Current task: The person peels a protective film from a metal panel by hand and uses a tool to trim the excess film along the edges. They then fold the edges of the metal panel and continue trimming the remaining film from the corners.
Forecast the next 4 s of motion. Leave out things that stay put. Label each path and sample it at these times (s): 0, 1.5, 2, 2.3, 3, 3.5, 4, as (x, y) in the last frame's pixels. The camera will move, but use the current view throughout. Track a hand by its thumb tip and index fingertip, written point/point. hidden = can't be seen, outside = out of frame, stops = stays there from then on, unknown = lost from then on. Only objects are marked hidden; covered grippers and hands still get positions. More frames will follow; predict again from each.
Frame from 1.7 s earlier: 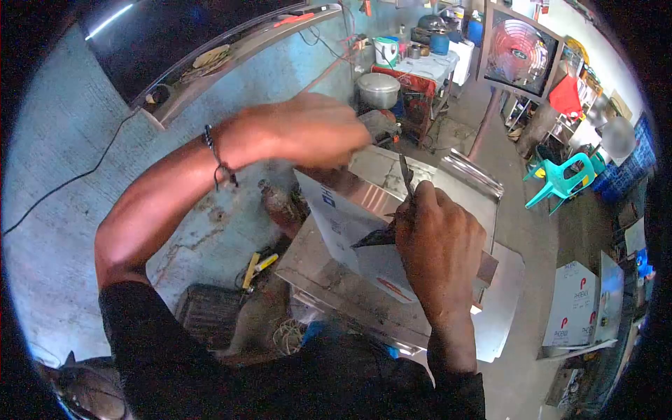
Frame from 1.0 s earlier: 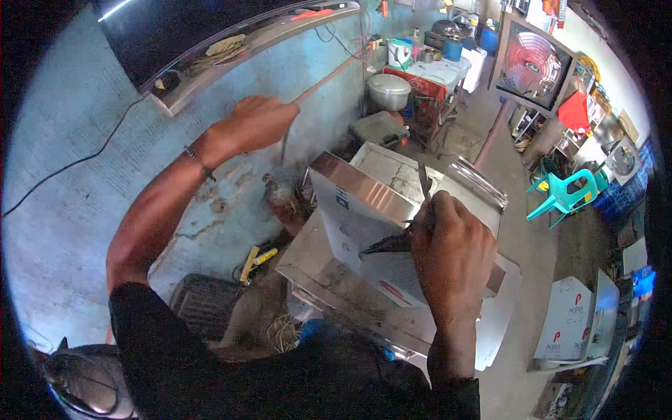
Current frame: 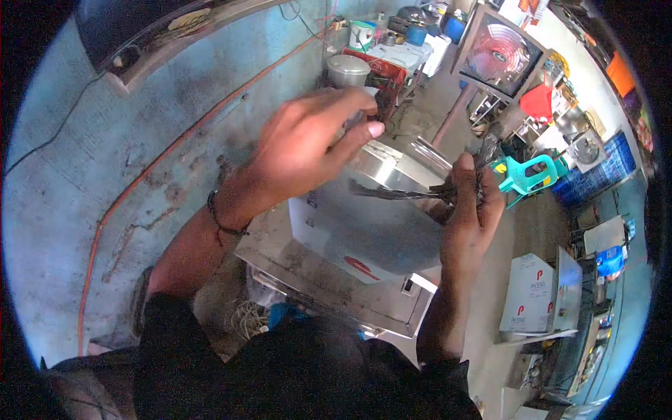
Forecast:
steel panel marked Induction 4: (362, 223) (362, 286) (328, 282) (328, 283) (324, 284) (324, 287) (330, 279)
bunch of peeled dark film strips: (446, 192) (375, 347) (397, 303) (405, 309) (379, 288) (357, 234) (312, 194)
small triangular sheet-metal scraper: hidden (249, 174) (273, 168) (272, 170) (273, 168) (272, 161) (263, 147)
left hand: (370, 124)/(365, 109) (258, 211)/(253, 178) (260, 204)/(262, 168) (257, 204)/(259, 167) (264, 203)/(265, 168) (273, 203)/(267, 158) (269, 200)/(260, 145)
right hand: (464, 160)/(452, 165) (391, 324)/(375, 329) (378, 321)/(373, 301) (393, 324)/(389, 313) (374, 310)/(371, 296) (345, 244)/(341, 240) (310, 190)/(311, 176)

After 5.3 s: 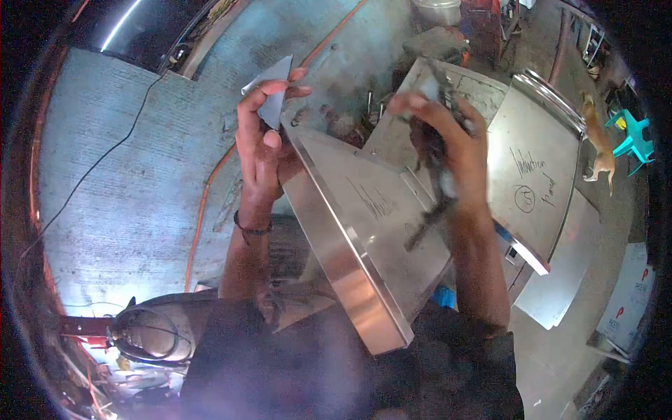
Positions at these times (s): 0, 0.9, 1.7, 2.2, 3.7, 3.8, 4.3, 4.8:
steel panel marked Induction 4: (362, 226) (346, 228) (343, 229) (346, 235) (345, 176) (352, 161) (357, 168) (358, 180)
bunch of peeled dark film strips: (436, 147) (395, 232) (378, 231) (400, 214) (423, 238) (424, 220) (417, 214) (412, 265)
small triangular sheet-metal scraper: (272, 88) (276, 95) (269, 103) (275, 100) (255, 74) (259, 64) (268, 146) (305, 192)
left hand: (276, 136)/(277, 82) (274, 144)/(279, 88) (269, 153)/(274, 92) (276, 148)/(276, 88) (268, 115)/(253, 88) (274, 102)/(259, 79) (286, 174)/(273, 152) (322, 226)/(307, 195)
right hand: (416, 97)/(403, 103) (369, 259)/(385, 221) (352, 251)/(363, 223) (376, 217)/(375, 225) (415, 204)/(407, 211) (417, 184)/(406, 191) (419, 186)/(417, 189) (401, 231)/(404, 253)

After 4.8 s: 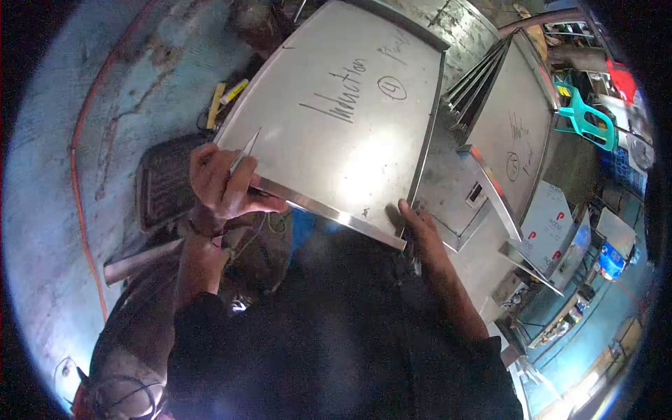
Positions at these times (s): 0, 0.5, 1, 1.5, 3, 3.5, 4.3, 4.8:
steel panel marked Induction 4: (338, 121) (363, 124) (367, 130) (358, 137) stops
bunch of peeled dark film strips: (412, 239) (413, 216) (413, 219) (402, 217) stops
small triangular sheet-metal scraper: (246, 150) (305, 178) (329, 176) (358, 207) stops
left hand: (289, 208)/(253, 158) (325, 209)/(309, 185) (329, 194)/(332, 185) (355, 218)/(355, 204) (353, 218)/(352, 211) (355, 218)/(353, 211) (350, 217)/(349, 208) (358, 212)/(352, 205)
right hand: (402, 200)/(386, 214) (411, 194)/(408, 203) (404, 218)/(405, 224) (391, 213)/(394, 211) stops

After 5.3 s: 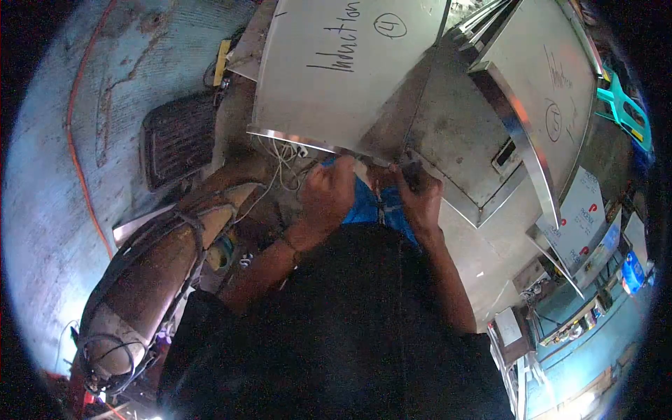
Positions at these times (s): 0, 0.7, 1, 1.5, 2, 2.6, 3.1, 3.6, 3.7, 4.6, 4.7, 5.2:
bunch of peeled dark film strips: (410, 174) (392, 168) (394, 168) (393, 166) (396, 167) (395, 165) (395, 167) (373, 158) (371, 157) (387, 148) (406, 155) (413, 172)
left hand: (353, 172)/(349, 163) (346, 171)/(347, 163) (347, 172)/(348, 164) (350, 168)/(350, 161) (355, 170)/(355, 165) (354, 172)/(353, 164) (348, 171)/(349, 166) (334, 167)/(329, 156) (332, 168)/(326, 156) (345, 167)/(342, 153) (346, 166)/(342, 153) (364, 171)/(364, 166)
right hand: (394, 168)/(399, 171) (380, 165)/(387, 163) (383, 166)/(391, 163) (386, 170)/(392, 163) (387, 172)/(392, 162) (384, 168)/(390, 161) (385, 169)/(391, 159) (366, 162)/(376, 153) (363, 159)/(371, 153) (379, 152)/(385, 138) (397, 148)/(403, 141) (405, 169)/(407, 163)

